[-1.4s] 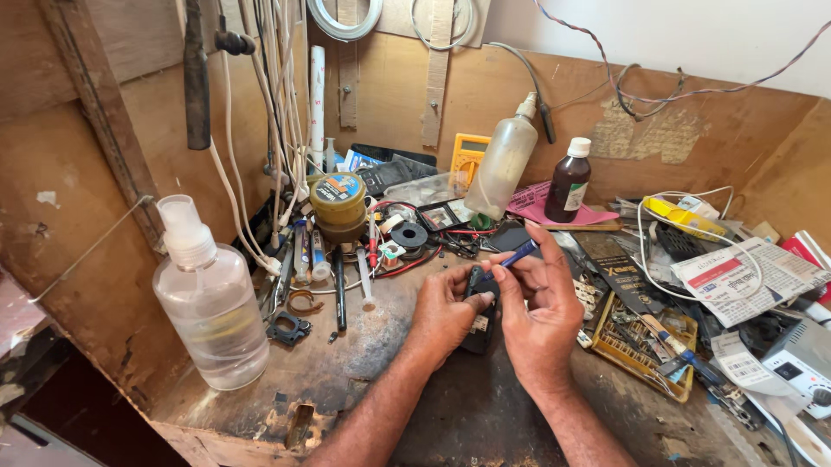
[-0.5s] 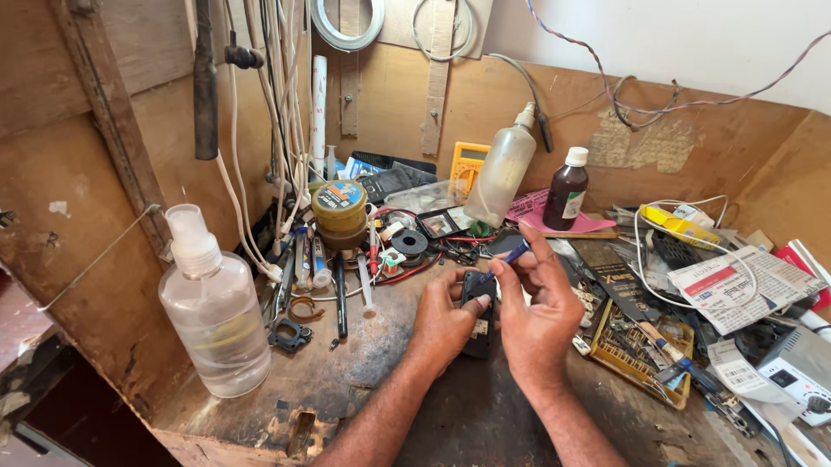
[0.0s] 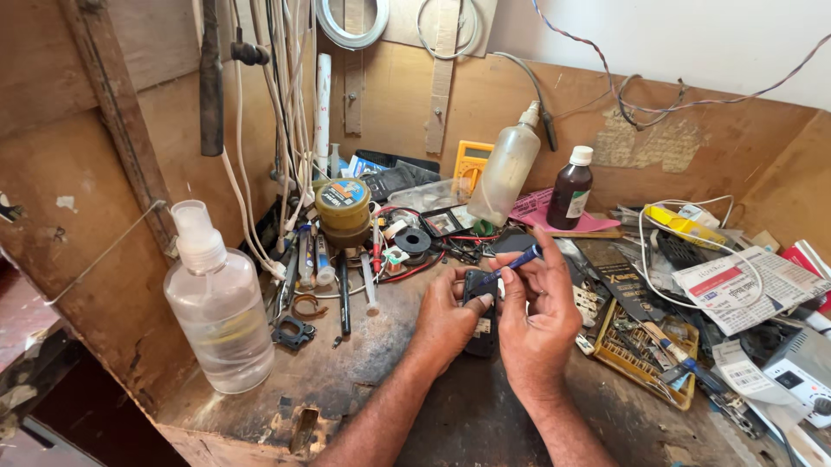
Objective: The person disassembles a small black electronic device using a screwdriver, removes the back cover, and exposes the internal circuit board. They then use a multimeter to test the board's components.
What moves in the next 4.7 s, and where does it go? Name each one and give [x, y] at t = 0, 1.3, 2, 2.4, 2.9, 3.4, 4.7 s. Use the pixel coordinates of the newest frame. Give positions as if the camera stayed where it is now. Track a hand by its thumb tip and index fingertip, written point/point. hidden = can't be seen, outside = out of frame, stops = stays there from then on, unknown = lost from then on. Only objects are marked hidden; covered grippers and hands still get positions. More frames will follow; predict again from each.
black mobile phone: [480, 318] [482, 316] [477, 301] [480, 302] [479, 296] stops
blue precision screwdriver: [517, 262] [518, 267] [507, 259] [509, 257] [506, 248] stops
right hand: [505, 272]/[535, 229] [500, 272]/[532, 230] [485, 272]/[517, 226] [487, 267]/[518, 225] [492, 256]/[514, 212] [488, 260]/[517, 210] [483, 263]/[516, 218]

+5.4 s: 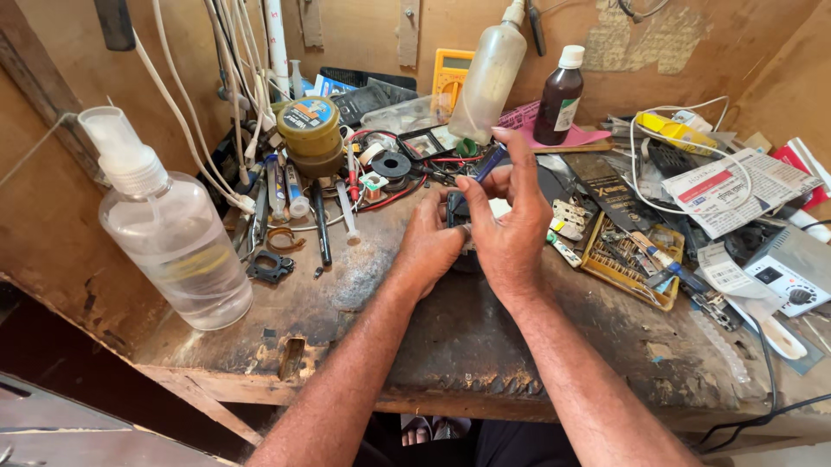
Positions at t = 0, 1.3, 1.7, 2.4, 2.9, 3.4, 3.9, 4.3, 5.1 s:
blue precision screwdriver: [488, 166] [487, 165] [489, 168] [494, 165] [494, 170] [559, 182] [529, 190] [526, 191] [521, 185]
left hand: [470, 226]/[464, 197] [471, 229]/[465, 195] [471, 230]/[467, 199] [471, 231]/[464, 200] [472, 229]/[468, 197] [460, 219]/[448, 188] [412, 243]/[437, 202] [415, 239]/[443, 197] [437, 220]/[448, 196]
right hand: [465, 181]/[499, 130] [469, 175]/[496, 127] [469, 181]/[499, 131] [475, 181]/[507, 130] [475, 188]/[512, 130] [544, 194]/[606, 145] [521, 198]/[566, 152] [515, 198]/[559, 153] [495, 186]/[503, 182]

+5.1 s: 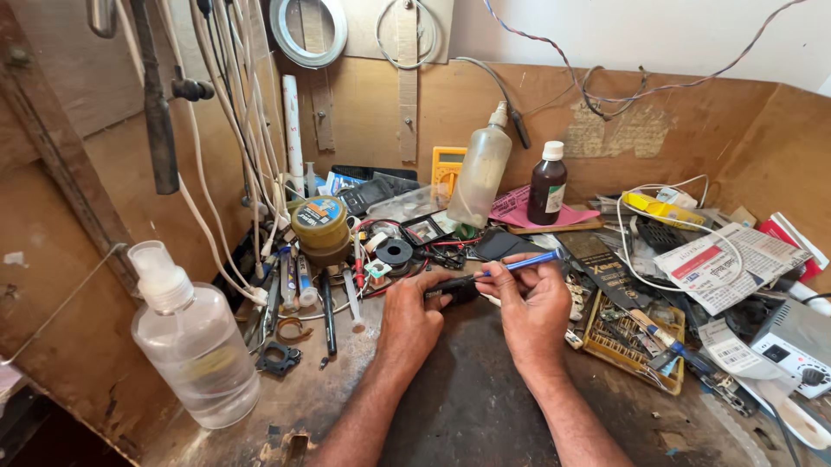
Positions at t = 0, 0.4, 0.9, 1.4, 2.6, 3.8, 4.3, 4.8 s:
black mobile phone: [454, 288] [453, 288] [455, 288] [456, 289] [440, 293] [450, 307] [450, 311] [463, 290]
blue precision screwdriver: [519, 263] [512, 264] [512, 265] [505, 260] [542, 266] [530, 261] [529, 259] [539, 263]
left hand: [441, 298]/[451, 275] [443, 297]/[454, 274] [442, 299]/[454, 272] [441, 300]/[457, 273] [447, 293]/[432, 248] [457, 284]/[458, 259] [460, 289]/[461, 264] [462, 292]/[470, 258]
right hand: [495, 265]/[502, 261] [486, 266]/[496, 263] [485, 267]/[495, 264] [482, 263]/[490, 260] [515, 264]/[521, 256] [508, 256]/[502, 257] [504, 256]/[499, 263] [517, 259]/[506, 267]

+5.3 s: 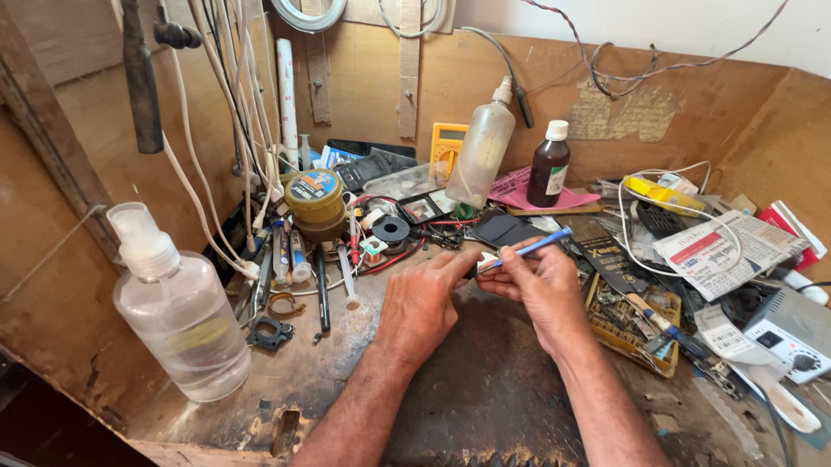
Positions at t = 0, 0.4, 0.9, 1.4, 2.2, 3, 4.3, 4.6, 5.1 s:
black mobile phone: [467, 271] [468, 276] [448, 260] [450, 262] [463, 276] [445, 279] [458, 297] stops
blue precision screwdriver: [530, 248] [522, 251] [530, 248] [525, 248] [510, 256] [529, 247] stops
left hand: [447, 291]/[476, 254] [445, 293]/[475, 258] [439, 264]/[447, 238] [438, 265]/[448, 241] [441, 288]/[464, 258] [446, 255]/[432, 240] [459, 270]/[462, 253] stops
right hand: [508, 250]/[505, 255] [497, 256]/[498, 258] [503, 247]/[495, 254] [497, 247]/[493, 254] [484, 262]/[486, 266] [509, 247]/[521, 226] [510, 243]/[504, 244] [515, 241]/[513, 240] [517, 240]/[512, 240]

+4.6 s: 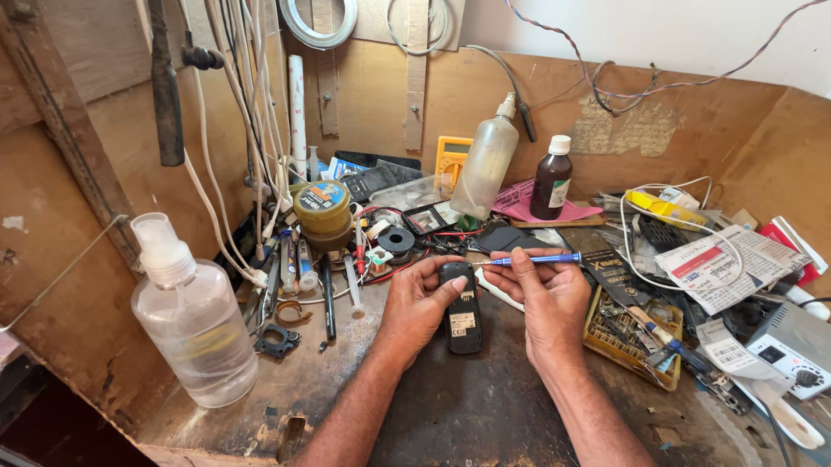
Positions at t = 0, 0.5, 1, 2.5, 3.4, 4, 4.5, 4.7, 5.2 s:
black mobile phone: [461, 307] [462, 307] [462, 309] [456, 278] [446, 272] [447, 273] [449, 274] [451, 277] [461, 290]
blue precision screwdriver: [535, 259] [534, 259] [534, 260] [532, 265] [530, 259] [525, 260] [526, 261] [526, 262] [518, 269]
left hand: [463, 282]/[467, 263] [464, 282]/[467, 262] [467, 283]/[468, 262] [442, 294]/[453, 271] [441, 268]/[435, 251] [443, 269]/[436, 252] [445, 269]/[439, 253] [449, 272]/[446, 255] [452, 289]/[462, 270]
right hand: [518, 253]/[517, 252] [521, 252]/[515, 252] [522, 249]/[513, 254] [517, 258]/[515, 264] [516, 255]/[508, 256] [506, 257]/[499, 257] [506, 257]/[499, 259] [508, 255]/[497, 264] [499, 265]/[491, 275]

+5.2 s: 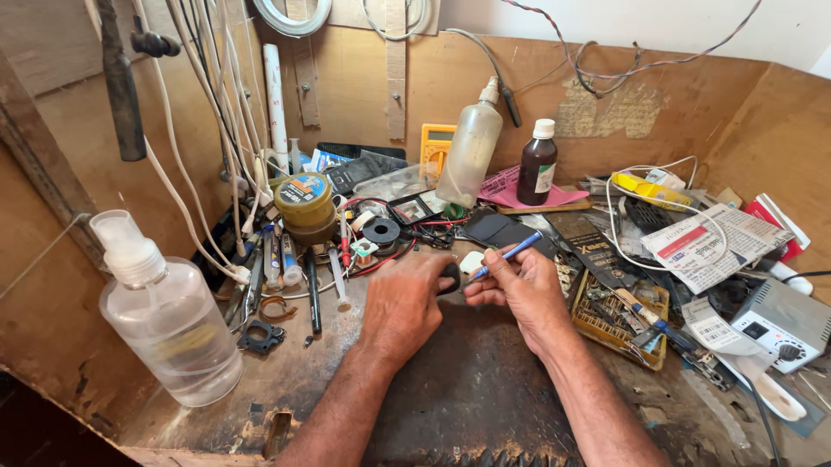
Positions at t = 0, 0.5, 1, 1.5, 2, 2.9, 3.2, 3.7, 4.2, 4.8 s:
black mobile phone: [449, 279] [447, 268] [440, 296] [439, 296] [439, 297] [429, 278] [437, 274] [454, 275] stops
blue precision screwdriver: [506, 256] [512, 250] [521, 248] [515, 249] [508, 257] [503, 236] [544, 259] [580, 266] [566, 278] [566, 278]
right hand: [487, 252]/[480, 263] [494, 247]/[491, 254] [495, 247]/[494, 243] [488, 250]/[487, 244] [478, 258]/[479, 255] [495, 251]/[505, 270] [550, 259]/[560, 265] [584, 274]/[602, 268] [479, 298]/[472, 282] [477, 311]/[474, 298]

